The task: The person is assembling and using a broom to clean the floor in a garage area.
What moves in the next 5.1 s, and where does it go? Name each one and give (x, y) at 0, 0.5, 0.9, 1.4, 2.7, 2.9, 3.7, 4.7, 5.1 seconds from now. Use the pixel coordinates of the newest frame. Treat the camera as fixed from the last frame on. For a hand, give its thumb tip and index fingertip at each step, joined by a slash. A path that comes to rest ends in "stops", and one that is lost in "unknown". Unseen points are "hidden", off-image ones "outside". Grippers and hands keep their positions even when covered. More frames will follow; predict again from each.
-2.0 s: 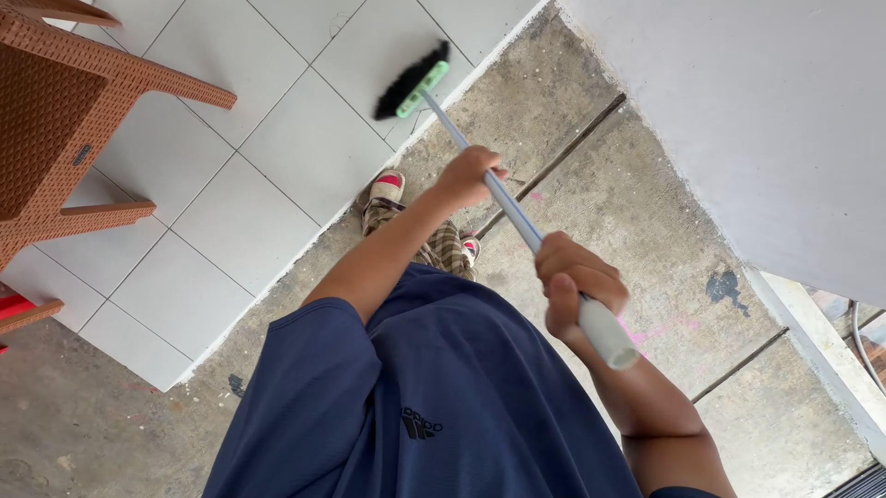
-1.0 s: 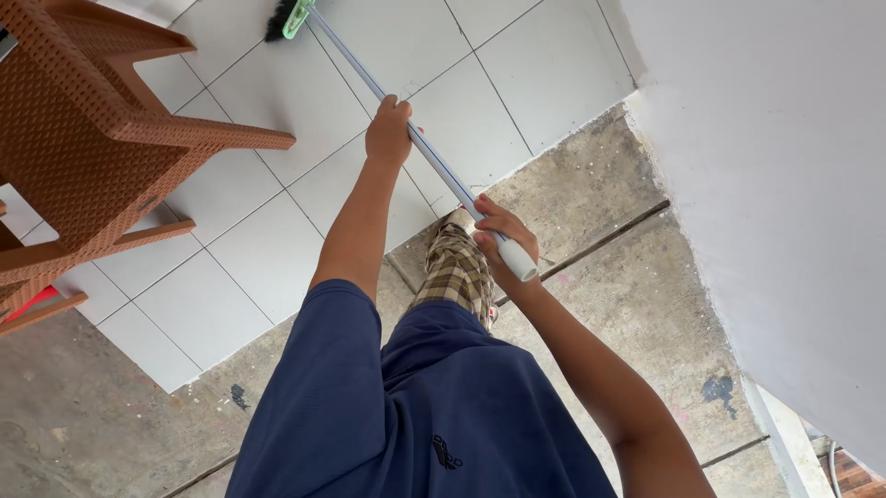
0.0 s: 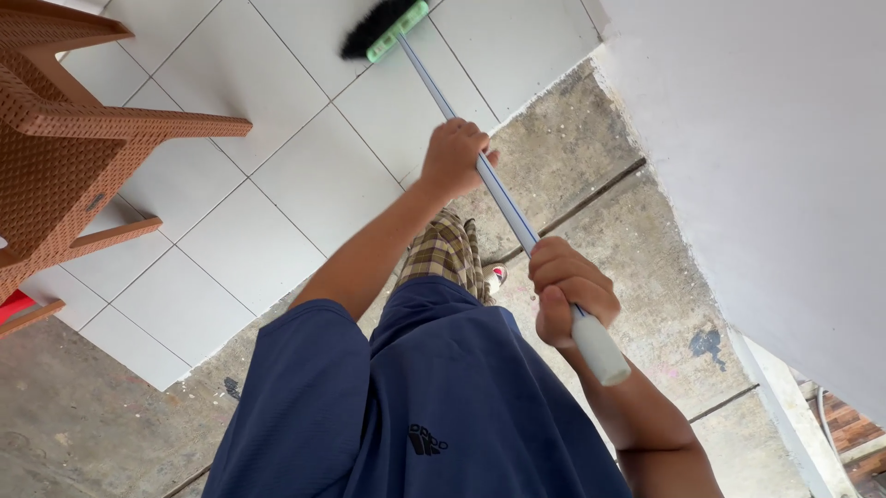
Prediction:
broom with pale blue handle and green head: (486, 172) (607, 360) (546, 266) (567, 227) outside outside (658, 268) (614, 370) (607, 398)
left hand: (495, 155)/(479, 156) (606, 312)/(586, 306) (547, 218)/(525, 219) (569, 200)/(548, 193) outside outside (653, 256)/(622, 247) (603, 336)/(578, 316) (599, 363)/(571, 344)
right hand: (551, 276)/(551, 295) outside (614, 397)/(613, 416) (660, 393)/(645, 401) outside outside (744, 425)/(716, 428) outside outside

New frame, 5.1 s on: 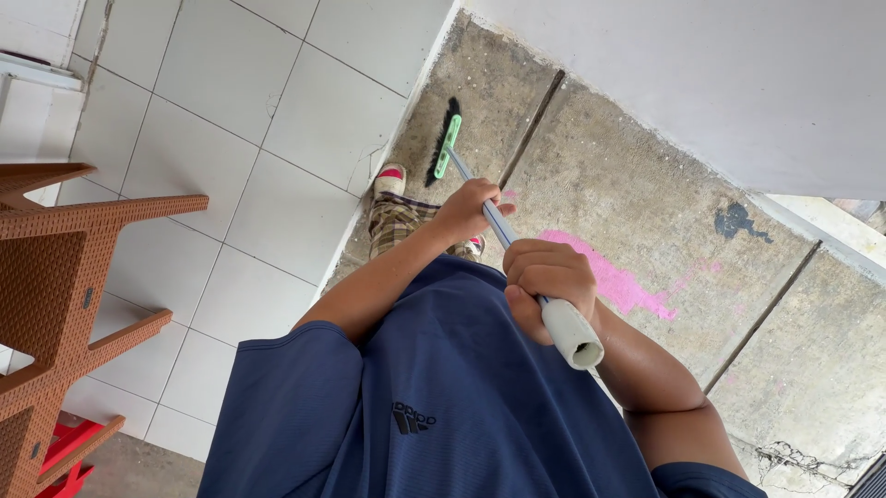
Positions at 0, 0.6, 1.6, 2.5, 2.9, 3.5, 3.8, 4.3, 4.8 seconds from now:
broom with pale blue handle and green head: (494, 216) (483, 237) (349, 297) (340, 329) (342, 353) (316, 440) outside outside outside
left hand: (516, 213)/(487, 211) (481, 225)/(477, 220) (349, 312)/(347, 291) (340, 349)/(352, 337) (388, 364)/(389, 357) (330, 436)/(329, 426) outside outside outside
right hand: (511, 284)/(530, 300) (470, 252)/(476, 238) (360, 294)/(354, 278) (350, 333)/(344, 320) (349, 359)/(344, 345) (324, 449)/(319, 438) outside outside outside

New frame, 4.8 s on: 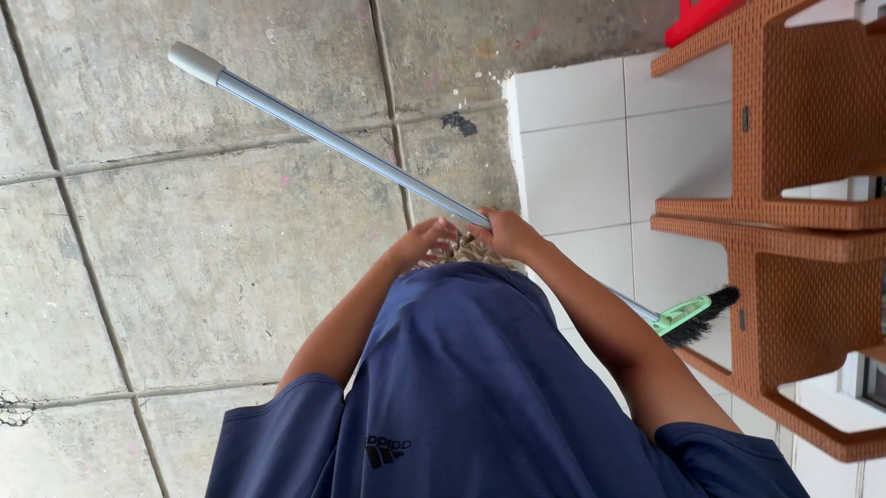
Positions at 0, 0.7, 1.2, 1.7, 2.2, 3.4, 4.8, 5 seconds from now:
broom with pale blue handle and green head: (475, 219) (453, 91) outside outside outside outside outside outside
left hand: (441, 218)/(453, 223) (422, 71)/(432, 84) outside outside outside outside outside outside
right hand: (467, 228)/(475, 218) (443, 96)/(453, 95) outside outside outside outside outside outside

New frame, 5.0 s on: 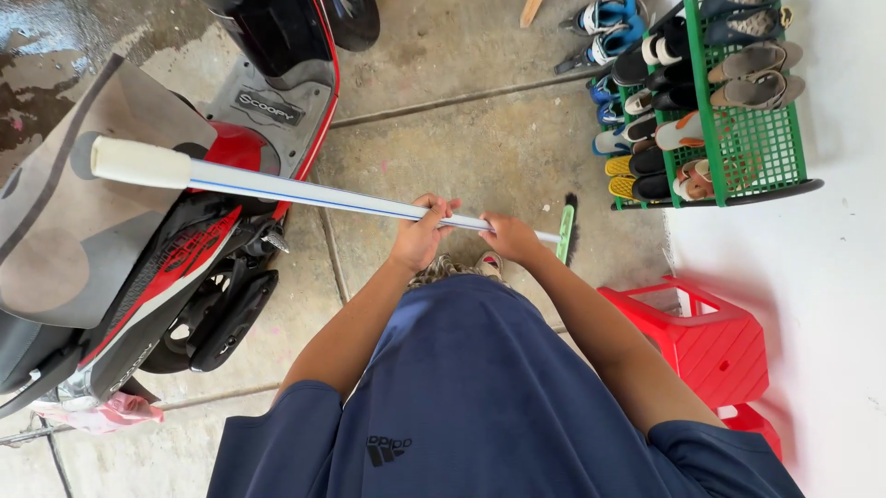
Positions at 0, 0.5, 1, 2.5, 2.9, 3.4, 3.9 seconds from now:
broom with pale blue handle and green head: (471, 223) (475, 198) (452, 206) (586, 72) outside outside outside
left hand: (441, 204)/(441, 212) (472, 187)/(473, 192) (444, 210)/(444, 198) (558, 96)/(563, 86) outside outside outside
right hand: (480, 233)/(480, 220) (488, 204)/(485, 177) (475, 207)/(469, 205) (615, 64)/(621, 43) (596, 19)/outside outside outside

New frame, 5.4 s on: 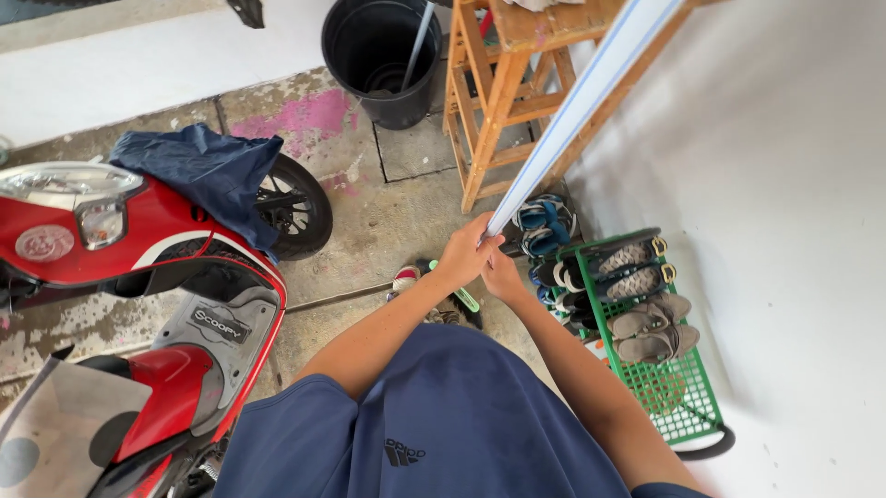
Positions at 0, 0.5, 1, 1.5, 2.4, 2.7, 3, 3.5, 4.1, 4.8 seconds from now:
broom with pale blue handle and green head: (496, 227) (409, 195) (348, 183) (392, 198) (637, 273) (663, 244) (682, 209) (754, 196) (730, 107) outside
left hand: (500, 237)/(499, 217) (417, 208)/(412, 195) (362, 194)/(359, 181) (399, 210)/(399, 197) (639, 292)/(649, 249) (625, 269)/(633, 240) (635, 231)/(652, 206) (699, 219)/(721, 187) (717, 127)/(725, 99) outside
right hand: (478, 258)/(479, 246) (414, 189)/(422, 157) (346, 174)/(347, 160) (398, 194)/(409, 171) (637, 265)/(649, 263) (684, 235)/(692, 236) (731, 203)/(733, 208) (827, 203)/(831, 202) (715, 117)/(722, 109) (679, 17)/(690, 0)

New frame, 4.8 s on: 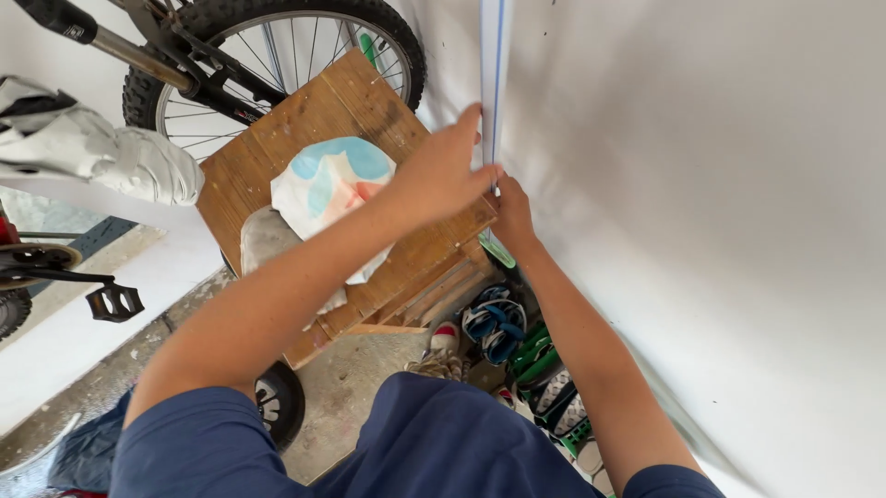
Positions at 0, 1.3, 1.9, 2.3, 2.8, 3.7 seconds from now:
broom with pale blue handle and green head: (493, 159) (439, 91) (431, 82) (435, 78) (443, 85) (465, 120)
left hand: (499, 168)/(479, 103) (436, 36)/(423, 47) (416, 21)/(400, 39) (433, 23)/(418, 29) (445, 64)/(424, 74) (461, 97)/(464, 101)
right hand: (486, 194)/(488, 178) (442, 124)/(448, 117) (432, 120)/(443, 102) (435, 102)/(443, 92) (438, 112)/(453, 90) (455, 133)/(455, 126)

